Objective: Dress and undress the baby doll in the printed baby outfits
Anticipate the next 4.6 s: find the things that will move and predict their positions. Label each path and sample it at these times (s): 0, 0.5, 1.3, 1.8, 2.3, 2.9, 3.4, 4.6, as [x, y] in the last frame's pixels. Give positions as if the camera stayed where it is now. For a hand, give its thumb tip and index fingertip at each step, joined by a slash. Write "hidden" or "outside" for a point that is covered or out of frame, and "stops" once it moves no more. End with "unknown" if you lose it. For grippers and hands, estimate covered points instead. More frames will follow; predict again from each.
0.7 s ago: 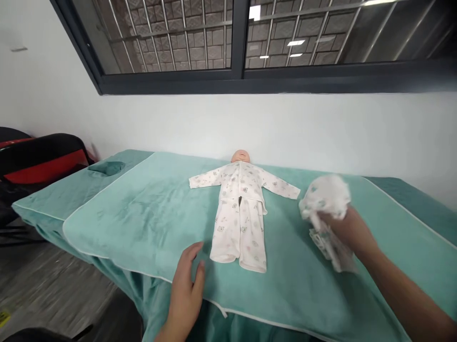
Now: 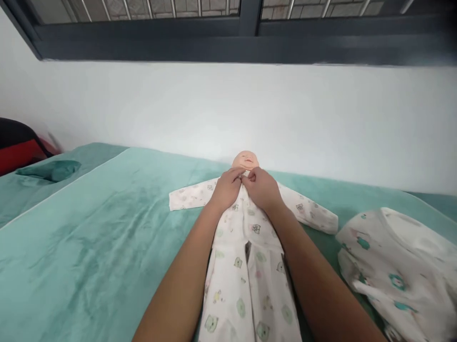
baby top with green bear print: [247, 209] [251, 208] [250, 213] [251, 211] [256, 211] [255, 212] stops
left hand: [240, 177]/[250, 170] [243, 181]/[254, 173] [242, 192]/[254, 185] [242, 193]/[255, 188] [257, 205]/[259, 204] [256, 203]/[254, 204] [252, 200]/[252, 204] [257, 207]/[248, 207]
right hand: [249, 174]/[252, 178] [263, 172]/[263, 178] [259, 193]/[261, 195] [260, 190]/[260, 191] [269, 187]/[271, 188] [259, 190]/[257, 189] [258, 195]/[255, 192] [255, 195]/[252, 195]

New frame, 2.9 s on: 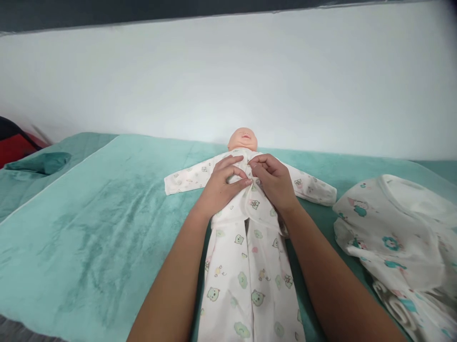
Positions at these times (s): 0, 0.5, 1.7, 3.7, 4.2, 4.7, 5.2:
baby doll: [246, 193] [246, 193] [246, 193] [246, 193] [246, 193] [247, 183] [248, 181]
baby top with green bear print: [248, 190] [247, 190] [247, 193] [281, 190] [280, 191] [208, 191] [206, 193]
left hand: [250, 181]/[248, 182] [245, 178]/[246, 182] [251, 184]/[242, 185] [209, 170]/[210, 162] [206, 166]/[208, 163] [198, 168]/[204, 171] [195, 169]/[200, 172]
right hand: [253, 167]/[251, 166] [252, 172]/[249, 170] [249, 172]/[246, 172] [323, 185]/[324, 176] [311, 168]/[308, 161] [215, 171]/[213, 167] [209, 177]/[208, 173]

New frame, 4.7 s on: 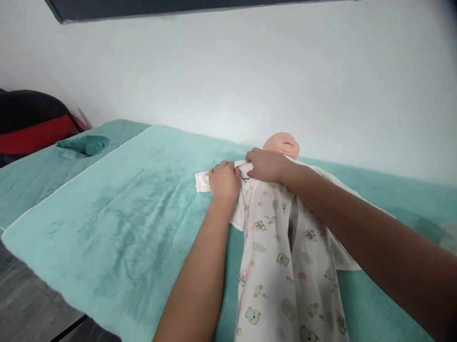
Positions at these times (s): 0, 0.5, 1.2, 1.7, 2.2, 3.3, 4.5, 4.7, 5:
baby doll: [284, 192] [285, 190] [305, 197] [298, 199] [290, 193] [275, 187] [276, 191] stops
baby top with green bear print: [241, 195] [239, 196] [249, 199] [248, 202] [337, 214] [322, 216] [345, 237] stops
baby pants with green bear print: [289, 261] [289, 261] [289, 261] [289, 261] [289, 261] [289, 261] [293, 285] [298, 299] [305, 319]
left hand: [234, 168]/[237, 172] [230, 169]/[232, 172] [224, 176]/[231, 164] [234, 174]/[238, 157] [227, 180]/[230, 166] [315, 161]/[319, 159] [282, 178]/[271, 183] [289, 180]/[272, 197] [291, 183]/[270, 204]
right hand: [250, 173]/[248, 169] [244, 179]/[241, 174] [264, 168]/[259, 164] [254, 171]/[250, 164] [345, 202]/[336, 184] [354, 191]/[353, 180] [307, 199]/[313, 188] [306, 202]/[310, 187] [303, 202]/[320, 199]

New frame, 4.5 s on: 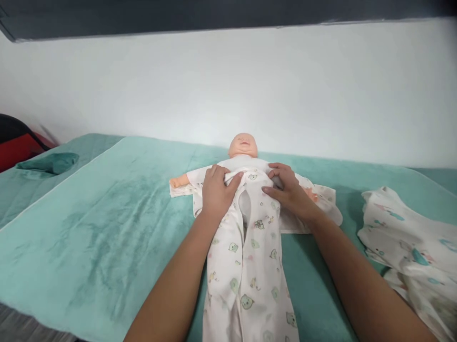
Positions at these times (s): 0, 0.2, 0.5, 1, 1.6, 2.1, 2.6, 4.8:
baby pants with green bear print: [246, 260] [248, 269] [252, 282] [251, 281] [249, 289] [248, 298] [246, 312] outside
left hand: [239, 175]/[231, 180] [242, 175]/[231, 192] [241, 177]/[230, 198] [233, 204]/[227, 205] [226, 231]/[229, 223] [223, 225]/[219, 233] [228, 289]/[219, 261] unknown
right hand: [262, 190]/[267, 180] [261, 192]/[265, 179] [257, 193]/[271, 188] [268, 201]/[277, 203] [269, 232]/[278, 237] [260, 269]/[274, 251] [264, 300]/[271, 273] unknown

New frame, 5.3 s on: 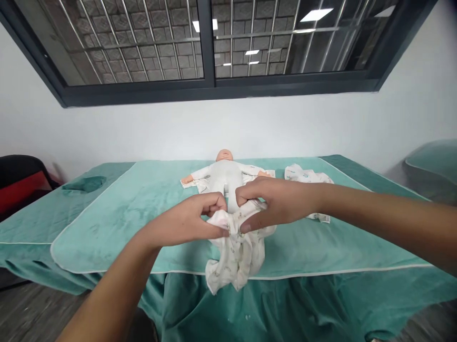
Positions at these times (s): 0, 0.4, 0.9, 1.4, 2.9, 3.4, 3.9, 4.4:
baby doll: [226, 179] [226, 179] [226, 179] hidden [219, 171] [178, 172] [166, 177] [166, 177]
baby top with green bear print: [247, 175] [247, 175] [247, 175] [247, 175] [247, 175] [247, 175] [247, 175] [218, 184]
baby pants with green bear print: [237, 243] [251, 240] [241, 214] [225, 207] [182, 232] [182, 232] [182, 232] [191, 228]
left hand: [229, 233]/[219, 223] [229, 226]/[209, 230] [207, 177]/[197, 187] [237, 208]/[211, 174] [215, 173]/[215, 175] [169, 170]/[170, 174] [151, 188]/[148, 185] [185, 212]/[194, 209]
right hand: [240, 233]/[247, 218] [256, 212]/[275, 208] [258, 170]/[274, 180] [221, 165]/[227, 164] unknown

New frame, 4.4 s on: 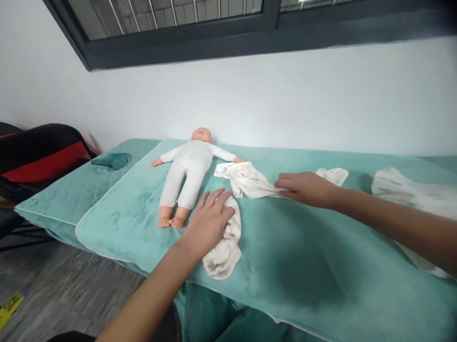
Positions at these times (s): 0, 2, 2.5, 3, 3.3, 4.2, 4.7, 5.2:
baby top with teal print: [416, 193] [416, 193] [416, 193] [416, 193] [425, 205] [298, 202] [298, 204] [354, 219]
right hand: [281, 192]/[279, 194] outside/[279, 320] [290, 340]/[278, 315] [419, 204]/[426, 189] [409, 222]/[415, 211] [308, 216]/[301, 207] [300, 195]/[301, 188] outside

